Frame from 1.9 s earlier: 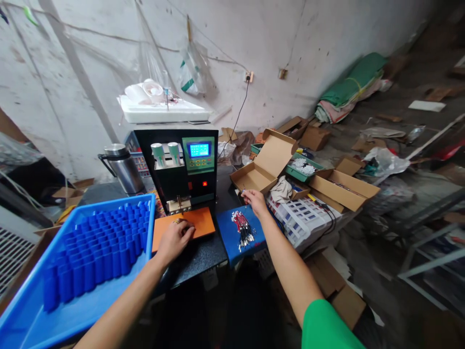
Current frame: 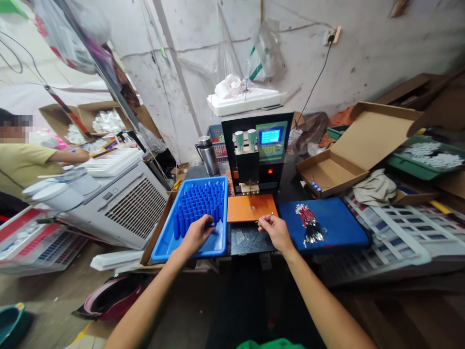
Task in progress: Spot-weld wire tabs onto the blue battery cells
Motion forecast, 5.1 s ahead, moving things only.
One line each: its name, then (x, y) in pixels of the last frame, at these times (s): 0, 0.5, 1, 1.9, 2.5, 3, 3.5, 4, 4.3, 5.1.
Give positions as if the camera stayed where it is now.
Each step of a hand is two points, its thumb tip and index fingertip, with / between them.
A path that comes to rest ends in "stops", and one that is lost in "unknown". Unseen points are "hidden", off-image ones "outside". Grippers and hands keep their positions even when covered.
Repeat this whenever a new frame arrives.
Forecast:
blue battery cell: (211, 224) (244, 199) (250, 197) stops
red and black tabbed wire lead: (259, 222) (267, 218) (262, 195) (254, 194) (254, 194) (256, 204) (255, 207) (254, 207) (259, 201) (263, 197)
left hand: (214, 226)/(214, 222) (249, 201)/(248, 201) (255, 201)/(255, 199) (253, 201)/(254, 196) (254, 200)/(255, 197) (250, 202)/(250, 198) (249, 212)/(250, 215) (247, 213)/(251, 208) (250, 212)/(258, 200) (255, 201)/(254, 202)
right hand: (259, 218)/(260, 222) (268, 212)/(268, 216) (262, 193)/(262, 197) (252, 191)/(251, 194) (255, 195)/(255, 197) (255, 198)/(259, 205) (254, 199)/(256, 205) (255, 202)/(257, 205) (262, 197)/(263, 201) (264, 194)/(266, 199)

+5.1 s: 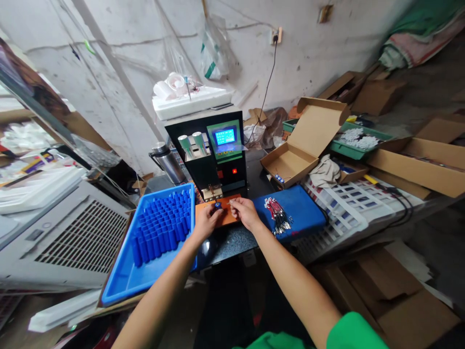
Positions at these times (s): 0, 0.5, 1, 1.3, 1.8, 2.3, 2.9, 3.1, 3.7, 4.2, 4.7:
blue battery cell: (217, 207) (217, 206) (216, 207) (216, 207) (216, 207) (217, 207) (217, 207) (220, 208) (274, 163) hidden hidden

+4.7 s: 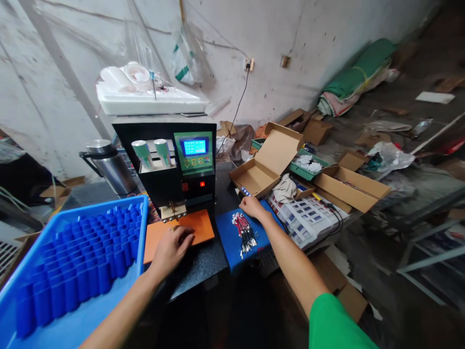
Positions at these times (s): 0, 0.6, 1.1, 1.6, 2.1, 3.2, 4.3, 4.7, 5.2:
blue battery cell: hidden hidden hidden hidden hidden (152, 243) (181, 230) stops
red and black tabbed wire lead: hidden hidden (247, 197) (204, 237) (179, 269) (198, 258) (187, 225) stops
left hand: (193, 234)/(193, 232) (193, 234)/(194, 232) (202, 238)/(203, 233) (200, 250)/(200, 251) (169, 271)/(174, 271) (155, 246)/(153, 234) (185, 235)/(186, 226) stops
right hand: (242, 203)/(241, 206) (244, 209)/(244, 213) (249, 197)/(248, 201) (206, 226)/(206, 229) (182, 262)/(186, 263) (199, 254)/(201, 258) (186, 222)/(185, 225) stops

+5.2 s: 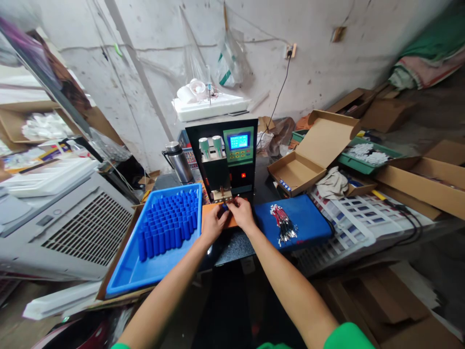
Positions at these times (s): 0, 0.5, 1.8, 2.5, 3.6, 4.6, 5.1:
red and black tabbed wire lead: (230, 203) (230, 203) (229, 216) (237, 208) (234, 205) (230, 205) (231, 207)
left hand: (228, 211)/(229, 205) (229, 211)/(229, 205) (229, 217)/(229, 222) (232, 221)/(236, 209) (230, 209)/(230, 208) stops
right hand: (228, 202)/(227, 204) (229, 203)/(229, 204) (230, 213)/(232, 216) (240, 204)/(241, 207) (235, 202)/(236, 206) (227, 201)/(228, 206) unknown

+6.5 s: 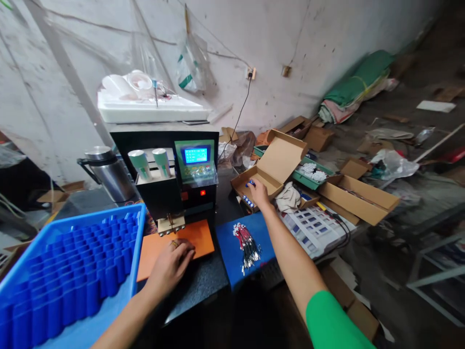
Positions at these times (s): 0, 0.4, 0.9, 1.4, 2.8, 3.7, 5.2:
blue battery cell: (250, 184) (243, 196) (241, 197) hidden hidden hidden hidden
red and black tabbed wire lead: hidden hidden hidden hidden (209, 241) (180, 267) (187, 237)
left hand: (193, 251)/(195, 252) (193, 250)/(195, 250) (193, 250)/(194, 251) (195, 249)/(195, 251) (198, 262)/(200, 256) (117, 307)/(125, 284) (186, 248)/(187, 243)
right hand: (248, 184)/(247, 181) (239, 189)/(243, 198) (239, 202)/(241, 200) (242, 210)/(241, 213) (207, 235)/(211, 235) (180, 268)/(184, 269) (189, 236)/(189, 240)

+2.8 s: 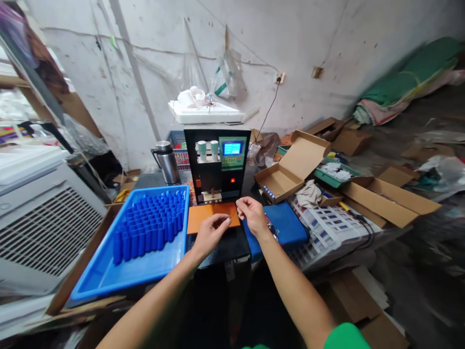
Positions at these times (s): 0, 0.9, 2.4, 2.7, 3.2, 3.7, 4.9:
red and black tabbed wire lead: (238, 207) (215, 224) (220, 206) (218, 207) (218, 206) (218, 206) (219, 218)
left hand: (230, 220)/(230, 218) (176, 241)/(179, 229) (218, 215)/(219, 212) (217, 215)/(218, 210) (217, 215)/(218, 211) (217, 214)/(219, 210) (210, 219)/(211, 220)
right hand: (237, 200)/(239, 204) (216, 224)/(217, 227) (221, 205)/(221, 209) (217, 205)/(217, 207) (216, 205)/(215, 208) (217, 205)/(216, 208) (223, 209)/(225, 216)

